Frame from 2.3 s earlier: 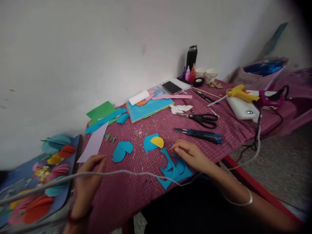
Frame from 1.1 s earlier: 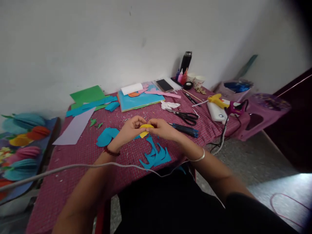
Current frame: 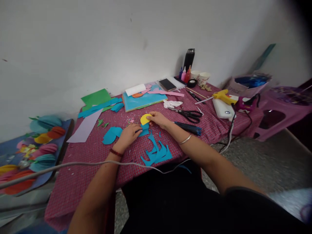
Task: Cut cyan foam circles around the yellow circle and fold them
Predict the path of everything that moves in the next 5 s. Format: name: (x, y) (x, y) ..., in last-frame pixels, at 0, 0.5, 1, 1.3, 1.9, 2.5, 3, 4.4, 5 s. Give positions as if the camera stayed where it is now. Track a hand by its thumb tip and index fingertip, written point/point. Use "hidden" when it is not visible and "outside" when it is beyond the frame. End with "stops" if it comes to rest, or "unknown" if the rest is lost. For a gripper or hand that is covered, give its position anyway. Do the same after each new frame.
yellow foam half circle: (145, 119) (145, 118) (143, 120) (141, 124) (144, 123) (144, 122) (143, 122) hidden hidden
folded cyan foam piece: (144, 129) (142, 128) (135, 119) (136, 121) (137, 120) (138, 121) (136, 121) (138, 123) (140, 123)
left hand: (142, 132)/(144, 130) (138, 130)/(142, 128) (131, 123)/(133, 116) (132, 122)/(132, 128) (136, 135)/(137, 129) (135, 134)/(139, 133) (130, 126)/(134, 124) (134, 126)/(134, 121) (136, 129)/(138, 121)
right hand: (146, 118)/(148, 119) (146, 117)/(146, 117) (143, 118)/(143, 119) (143, 123)/(146, 123) (144, 121)/(147, 123) (144, 120)/(146, 121) (143, 120)/(146, 121) (144, 123)/(142, 121) (144, 123)/(143, 123)

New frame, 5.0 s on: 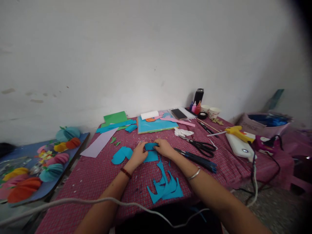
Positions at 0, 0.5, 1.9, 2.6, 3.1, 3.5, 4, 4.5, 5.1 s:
left hand: (146, 152)/(149, 144) (146, 149)/(145, 149) (147, 146)/(146, 147) (144, 148)/(146, 148) (146, 146)/(145, 147) (145, 146)/(144, 148) (147, 147)/(147, 148) (149, 146)/(148, 149) (149, 147)/(147, 151)
right hand: (155, 147)/(153, 147) (155, 147)/(153, 146) (153, 144)/(153, 145) (154, 145)/(153, 146) (154, 141)/(152, 139) (152, 144)/(155, 145) (155, 143)/(154, 144) (154, 145)/(154, 147) (154, 145)/(153, 147)

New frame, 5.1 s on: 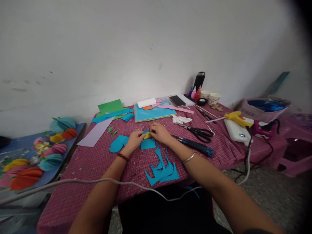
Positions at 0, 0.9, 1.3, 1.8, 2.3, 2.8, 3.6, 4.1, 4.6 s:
yellow foam half circle: (147, 136) (148, 134) (148, 135) (147, 129) (145, 128) (144, 131) (142, 130) (142, 132) (128, 131)
folded cyan foam piece: (146, 133) (148, 133) (147, 131) (146, 126) (146, 123) (144, 126) (143, 127) (143, 128) (127, 128)
left hand: (146, 135)/(144, 139) (145, 135)/(146, 135) (144, 134)/(143, 137) (132, 124)/(140, 129) (144, 130)/(145, 135) (144, 131)/(142, 133) (142, 131)/(141, 133) (145, 133)/(144, 136) (131, 131)/(127, 132)
right hand: (151, 133)/(151, 135) (152, 129)/(151, 124) (149, 136)/(150, 137) (149, 131)/(147, 129) (148, 130)/(147, 130) (146, 131)/(145, 132) (144, 134)/(147, 139) (144, 136)/(147, 138) (179, 136)/(177, 135)

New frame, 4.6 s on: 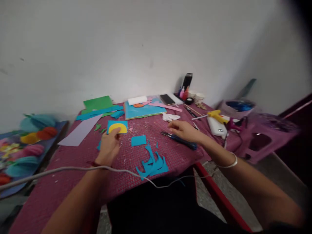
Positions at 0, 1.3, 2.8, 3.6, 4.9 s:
yellow foam half circle: (118, 128) (119, 142) (124, 132) stops
folded cyan foam piece: (117, 124) (117, 135) (123, 125) stops
black scissors: hidden (183, 133) (149, 151) (149, 152) (151, 154)
left hand: (122, 128)/(118, 129) (120, 140)/(115, 141) (128, 131)/(125, 133) stops
right hand: (169, 132)/(167, 131) (182, 143)/(176, 128) (148, 161)/(139, 143) (149, 163)/(139, 147) (151, 163)/(142, 149)

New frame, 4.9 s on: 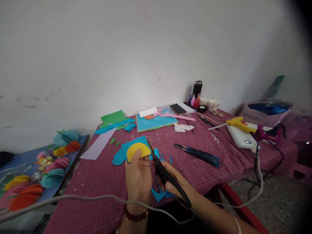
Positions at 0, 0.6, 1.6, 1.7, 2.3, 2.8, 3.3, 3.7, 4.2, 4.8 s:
yellow foam half circle: (138, 151) (140, 152) (137, 153) (136, 153) (139, 156) (140, 156) (139, 158) (138, 157) (137, 157) (133, 156)
folded cyan foam piece: (136, 144) (139, 145) (135, 147) (134, 147) (137, 149) (138, 150) (136, 152) (136, 151) (133, 150) (130, 149)
left hand: (141, 150)/(138, 152) (143, 149)/(139, 152) (139, 151)/(136, 154) (139, 152)/(136, 154) (142, 153)/(136, 154) (143, 155)/(139, 156) (141, 156)/(138, 158) (142, 155)/(137, 157) (140, 155)/(136, 158) (138, 154)/(134, 157)
right hand: (166, 186)/(156, 168) (162, 184)/(155, 163) (159, 184)/(151, 168) (158, 184)/(151, 169) (162, 184)/(153, 165) (162, 185)/(154, 165) (161, 187)/(154, 168) (162, 187)/(154, 167) (161, 187)/(153, 168) (159, 185)/(151, 169)

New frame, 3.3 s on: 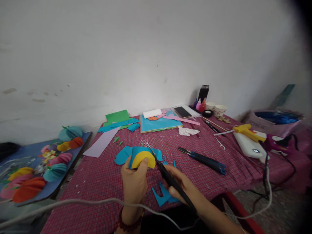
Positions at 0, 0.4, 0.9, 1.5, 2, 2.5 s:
yellow foam half circle: (144, 159) (144, 158) (142, 157) (139, 156) (135, 156) (136, 157)
folded cyan foam piece: (142, 152) (142, 152) (139, 150) (136, 149) (132, 147) (134, 148)
left hand: (147, 157)/(144, 159) (147, 156)/(143, 158) (146, 156)/(141, 158) (144, 155)/(139, 157) (140, 156)/(136, 154) (140, 157)/(137, 156)

